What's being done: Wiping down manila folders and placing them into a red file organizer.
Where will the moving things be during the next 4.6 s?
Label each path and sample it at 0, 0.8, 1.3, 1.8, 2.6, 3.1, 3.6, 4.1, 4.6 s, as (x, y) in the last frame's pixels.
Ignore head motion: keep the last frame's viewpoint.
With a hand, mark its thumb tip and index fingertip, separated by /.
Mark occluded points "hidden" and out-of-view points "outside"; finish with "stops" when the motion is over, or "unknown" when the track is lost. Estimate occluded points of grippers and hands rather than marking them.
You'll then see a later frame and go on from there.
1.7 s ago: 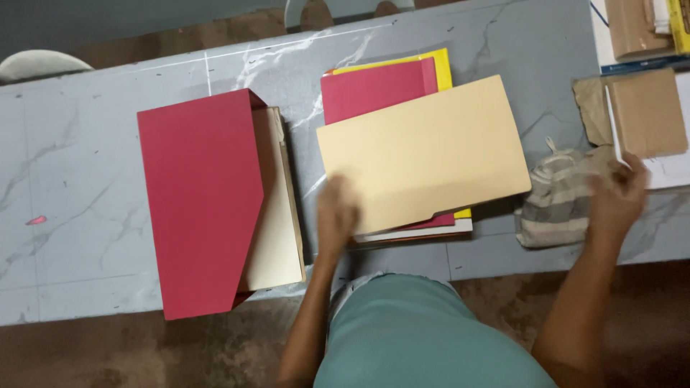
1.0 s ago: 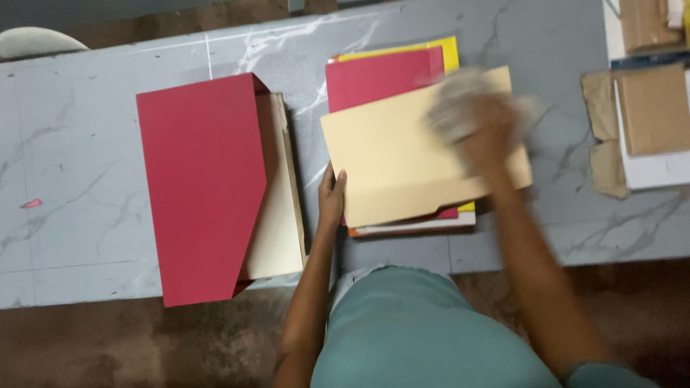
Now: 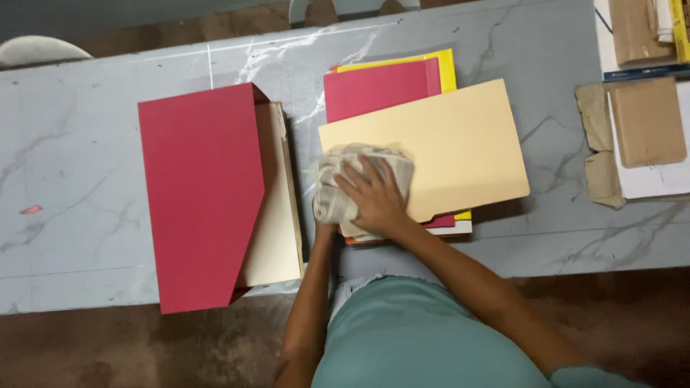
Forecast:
striped beige cloth: (362, 185) (421, 193) (448, 91) (427, 203) (376, 196) (371, 128) (425, 203) (389, 136) (473, 107)
right hand: (352, 220)/(336, 178) (400, 213)/(402, 183) (416, 103)/(434, 63) (410, 239)/(405, 197) (352, 222)/(356, 184) (357, 153)/(352, 114) (410, 225)/(405, 192) (374, 167)/(371, 128) (447, 119)/(469, 78)

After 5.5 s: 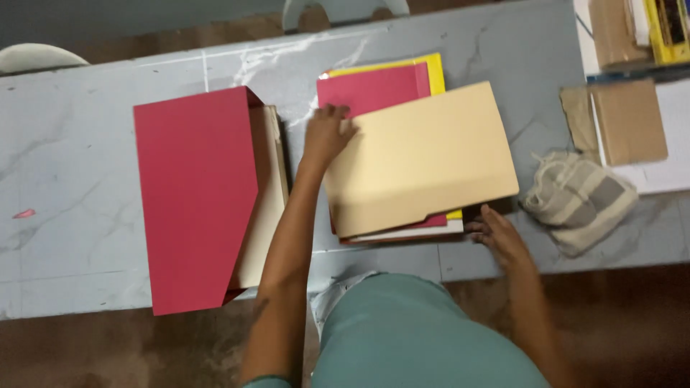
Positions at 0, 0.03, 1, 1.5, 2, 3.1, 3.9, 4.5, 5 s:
manila folder with papers: (418, 161) (420, 159) (488, 104) (492, 107) (461, 136) (447, 158) (415, 119) (409, 126) (405, 125)
left hand: (355, 128)/(346, 110) (359, 129)/(347, 114) (387, 171)/(384, 157) (393, 178)/(392, 161) (381, 165)/(373, 151) (397, 206)/(394, 197) (458, 232)/(409, 157) (429, 224)/(407, 151) (408, 232)/(402, 156)
right hand: (489, 205)/(474, 209) (493, 202)/(477, 201) (506, 176)/(522, 162) (569, 157)/(591, 122) (489, 157)/(516, 132) (518, 164)/(502, 164) (441, 174)/(426, 139) (426, 274)/(429, 173) (421, 227)/(419, 197)

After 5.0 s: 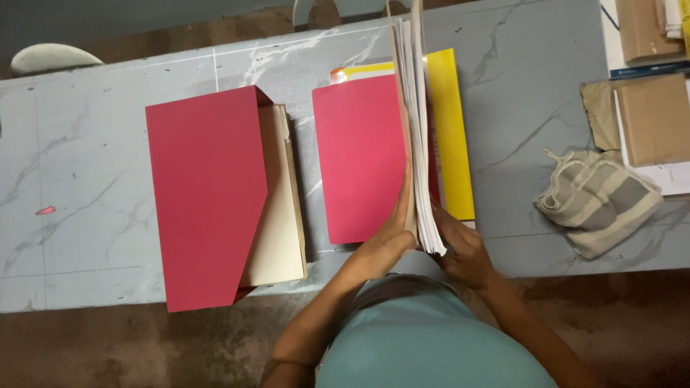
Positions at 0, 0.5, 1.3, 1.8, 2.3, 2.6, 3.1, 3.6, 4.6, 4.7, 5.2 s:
manila folder with papers: (416, 129) (416, 128) (415, 123) (424, 120) (429, 116) (476, 130) (439, 151) (288, 209) (277, 234) (275, 236) (272, 220)
left hand: (416, 241)/(412, 162) (414, 242)/(408, 160) (418, 242)/(407, 162) (426, 240)/(416, 160) (468, 249)/(437, 173) (459, 275)/(469, 227) (359, 211)/(362, 198) (273, 298)/(281, 287) (306, 288)/(308, 290) (307, 287)/(312, 286) (339, 206)/(320, 189)
right hand: (432, 234)/(430, 203) (419, 236)/(427, 205) (414, 225)/(428, 215) (424, 234)/(435, 209) (481, 172)/(457, 151) (515, 103)/(518, 100) (484, 163)/(474, 142) (303, 193)/(303, 184) (277, 213)/(288, 217) (277, 215)/(285, 219) (495, 181)/(512, 158)

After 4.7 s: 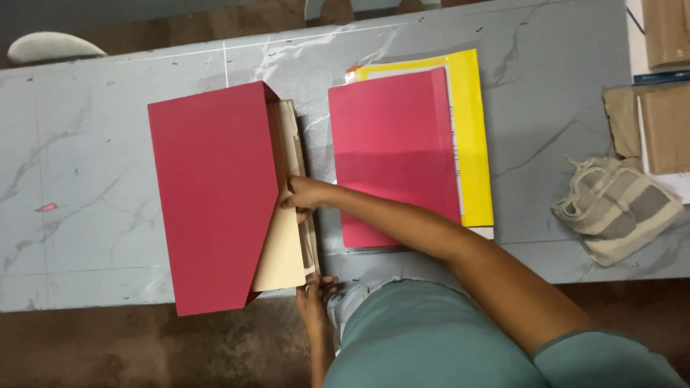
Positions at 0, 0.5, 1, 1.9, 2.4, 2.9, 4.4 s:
striped beige cloth: (617, 208) (617, 208) (523, 180) (423, 134) (382, 92) (393, 174) (417, 184)
manila folder with papers: (282, 226) (280, 205) stops
pink folder with floral cover page: (395, 157) (420, 152) (436, 144) (395, 110) (398, 113) (390, 120) (404, 144)
left hand: (314, 277)/(319, 275) (350, 196)/(330, 177) (371, 186)/(356, 164) (355, 187)/(344, 167) (357, 187)/(348, 167) (360, 189)/(354, 168) (362, 173)/(357, 155)
right hand: (283, 203)/(292, 207) (515, 174)/(535, 151) (499, 206)/(513, 184) (382, 175)/(384, 138) (354, 137)/(350, 95) (378, 212)/(367, 174) (390, 202)/(386, 164)

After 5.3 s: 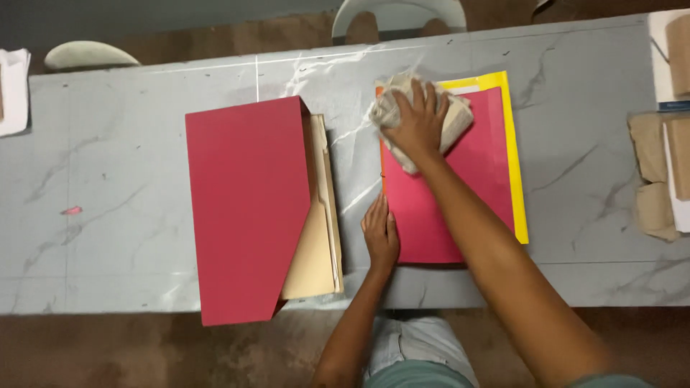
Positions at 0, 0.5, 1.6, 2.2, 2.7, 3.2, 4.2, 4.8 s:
striped beige cloth: (420, 119) (439, 252) (455, 223) (517, 266) (501, 207) (464, 230) (665, 293) (665, 293)
pink folder with floral cover page: (447, 176) (460, 187) (460, 182) (462, 181) (461, 178) (461, 177) (470, 183) (489, 184)
left hand: (392, 214)/(388, 196) (408, 225)/(402, 211) (401, 219)/(397, 199) (402, 216)/(399, 197) (404, 216)/(399, 198) (404, 218)/(400, 200) (408, 220)/(403, 200) (420, 223)/(410, 183)
right hand: (384, 131)/(394, 98) (408, 271)/(406, 229) (407, 227)/(408, 185) (455, 243)/(469, 205) (446, 181)/(457, 147) (424, 227)/(415, 188) (516, 182)/(522, 170) (554, 206)/(568, 171)

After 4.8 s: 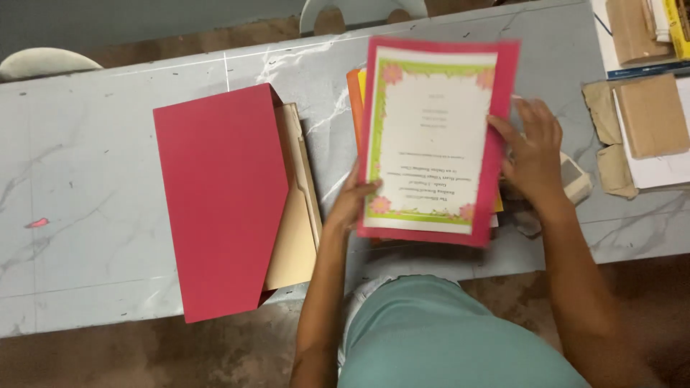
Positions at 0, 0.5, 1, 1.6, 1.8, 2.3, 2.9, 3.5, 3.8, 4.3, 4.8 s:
striped beige cloth: (566, 185) (557, 125) (417, 197) (409, 88) (403, 156) (459, 109) (553, 125) (565, 138) stops
pink folder with floral cover page: (434, 142) (426, 153) (422, 159) (426, 169) (422, 162) (422, 167) (421, 153) (440, 160) (421, 170) (307, 197) (290, 224)
left hand: (377, 188)/(365, 153) (374, 178)/(385, 169) (365, 183)/(369, 179) (369, 189)/(372, 186) (365, 190)/(369, 186) (367, 191)/(369, 185) (366, 185)/(383, 183) (379, 184)/(375, 176) (359, 222)/(354, 217) (318, 288)/(317, 275) (309, 270)/(313, 259)
right hand: (493, 154)/(499, 118) (549, 143)/(574, 118) (421, 224)/(416, 194) (395, 103)/(397, 66) (400, 183)/(394, 148) (444, 129)/(449, 97) (521, 153)/(536, 133) (487, 217)/(496, 198) (491, 199)/(492, 167) (346, 142)/(334, 128) (302, 164)/(299, 150)

